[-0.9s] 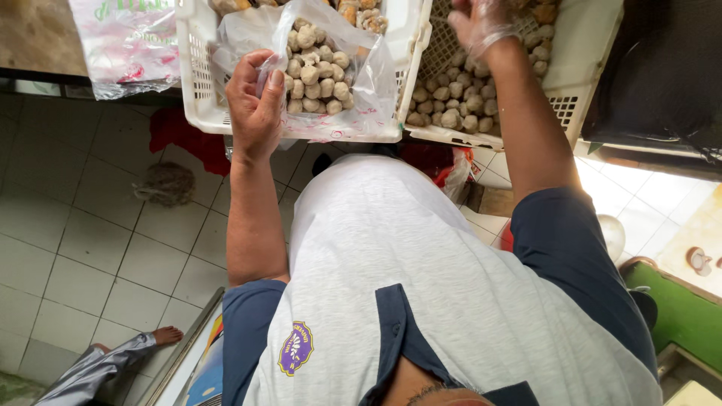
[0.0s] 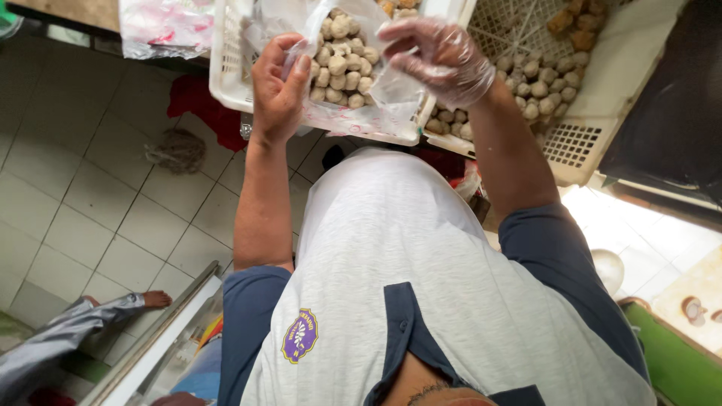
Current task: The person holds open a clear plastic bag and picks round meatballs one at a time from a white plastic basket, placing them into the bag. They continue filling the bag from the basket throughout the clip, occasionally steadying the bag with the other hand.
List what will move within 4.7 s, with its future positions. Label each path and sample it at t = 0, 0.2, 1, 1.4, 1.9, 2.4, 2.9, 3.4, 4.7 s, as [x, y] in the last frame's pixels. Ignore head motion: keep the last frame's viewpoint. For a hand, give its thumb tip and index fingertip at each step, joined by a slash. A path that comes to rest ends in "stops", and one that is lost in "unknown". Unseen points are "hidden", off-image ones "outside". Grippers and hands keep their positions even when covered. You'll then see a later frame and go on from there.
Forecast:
round grey meatball: hidden hidden hidden hidden [492, 81] [371, 89] hidden hidden hidden
right hand: [403, 62]/[395, 42] [518, 33]/[527, 13] [530, 62]/[545, 54] [479, 82]/[490, 53] [490, 99]/[490, 88] [388, 108]/[379, 81] [475, 71]/[479, 49] [378, 103]/[365, 65] [480, 16]/[483, 19]

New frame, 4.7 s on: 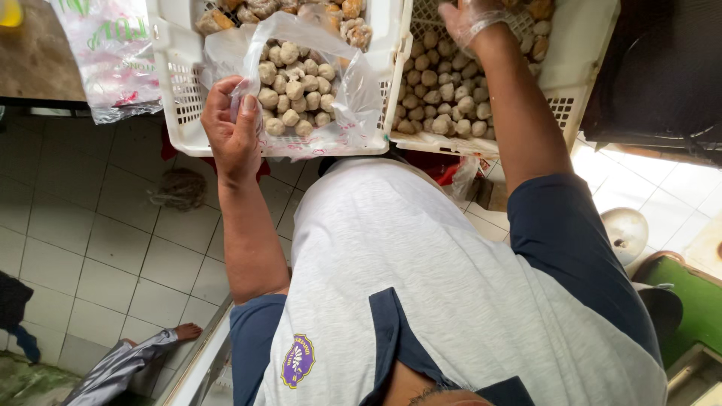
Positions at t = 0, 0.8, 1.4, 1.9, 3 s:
left hand: [252, 98]/[246, 82] [256, 96]/[251, 79] [257, 95]/[252, 78] [254, 97]/[247, 79] [262, 91]/[259, 74]
right hand: [428, 6]/[432, 8] [336, 107]/[317, 85] [441, 38]/[444, 26] [376, 43]/[375, 36] [325, 98]/[303, 78]

